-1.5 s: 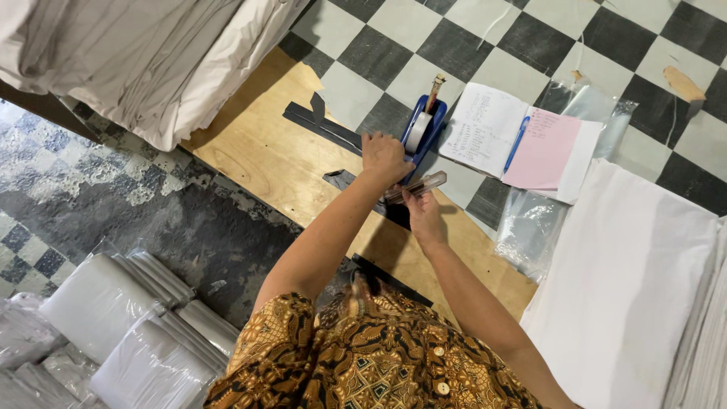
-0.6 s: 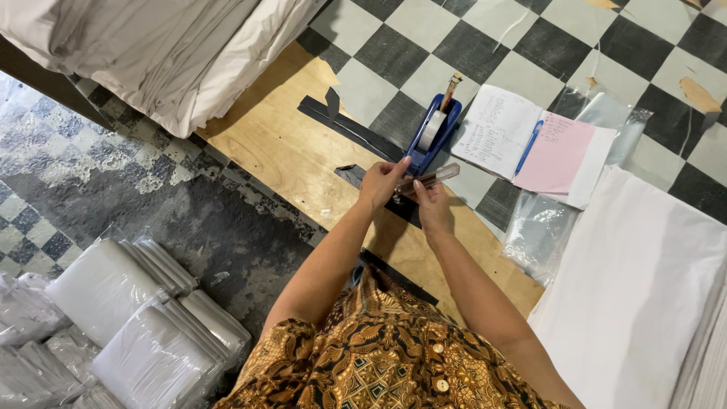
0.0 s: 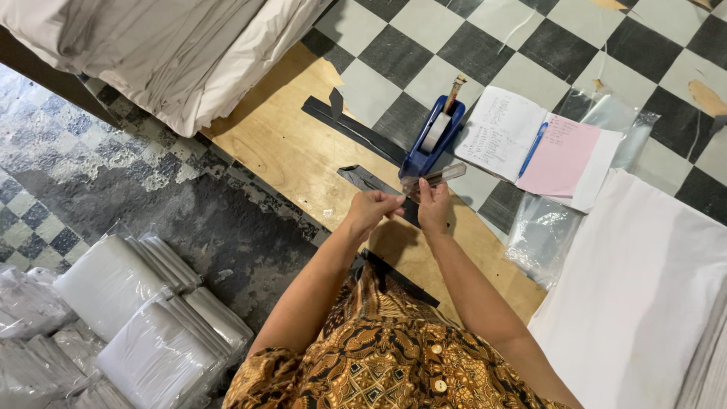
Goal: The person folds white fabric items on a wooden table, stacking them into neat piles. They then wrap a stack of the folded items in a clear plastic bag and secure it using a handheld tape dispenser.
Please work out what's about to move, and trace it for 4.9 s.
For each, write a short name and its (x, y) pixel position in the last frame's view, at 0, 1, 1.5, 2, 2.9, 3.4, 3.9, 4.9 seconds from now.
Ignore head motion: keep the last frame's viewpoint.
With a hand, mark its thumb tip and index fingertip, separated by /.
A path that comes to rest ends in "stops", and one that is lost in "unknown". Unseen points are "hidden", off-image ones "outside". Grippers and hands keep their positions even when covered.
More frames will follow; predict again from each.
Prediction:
clear-handled utility knife: (438, 176) (425, 182) (464, 167) (434, 167) (451, 117) (456, 108) (459, 110) (451, 127)
strip of clear tape: (403, 197) (366, 255) (368, 255) (345, 283) (340, 310) (365, 309) (381, 328) (408, 301)
left hand: (401, 200)/(396, 205) (341, 295)/(339, 298) (342, 302)/(336, 308) (328, 298)/(323, 302) (320, 323)/(316, 326) (349, 320)/(342, 323) (366, 342)/(358, 346) (388, 313)/(380, 317)
right hand: (422, 180)/(424, 181) (417, 187)/(416, 187) (447, 170)/(451, 166) (437, 166)/(439, 160) (451, 115)/(456, 109) (444, 121)/(453, 117) (461, 101)/(463, 100) (472, 199)/(470, 203)

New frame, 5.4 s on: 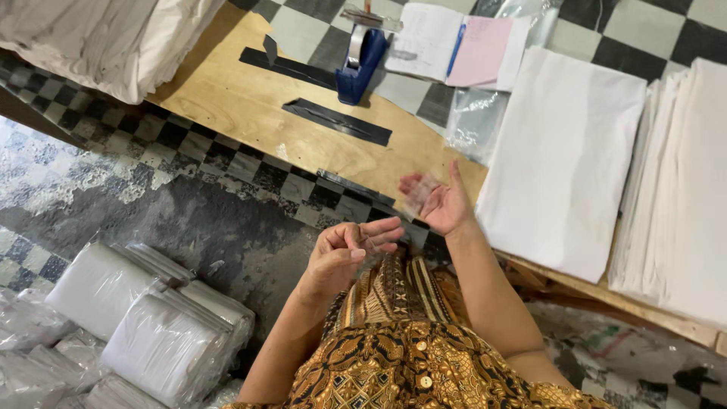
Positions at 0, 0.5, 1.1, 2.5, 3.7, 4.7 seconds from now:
strip of clear tape: (398, 218) (494, 326) outside outside outside hidden
left hand: (361, 252)/(355, 255) (429, 364)/(419, 363) (645, 401)/(648, 395) outside outside (722, 388)/(724, 395)
right hand: (457, 162)/(416, 176) (611, 293)/(588, 271) outside outside outside outside

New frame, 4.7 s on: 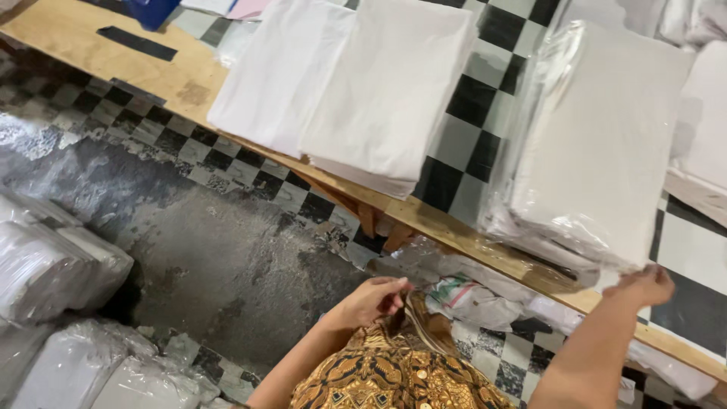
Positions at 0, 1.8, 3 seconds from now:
left hand: (399, 281)/(408, 290) (222, 123)/(198, 118) (208, 68)/(206, 71)

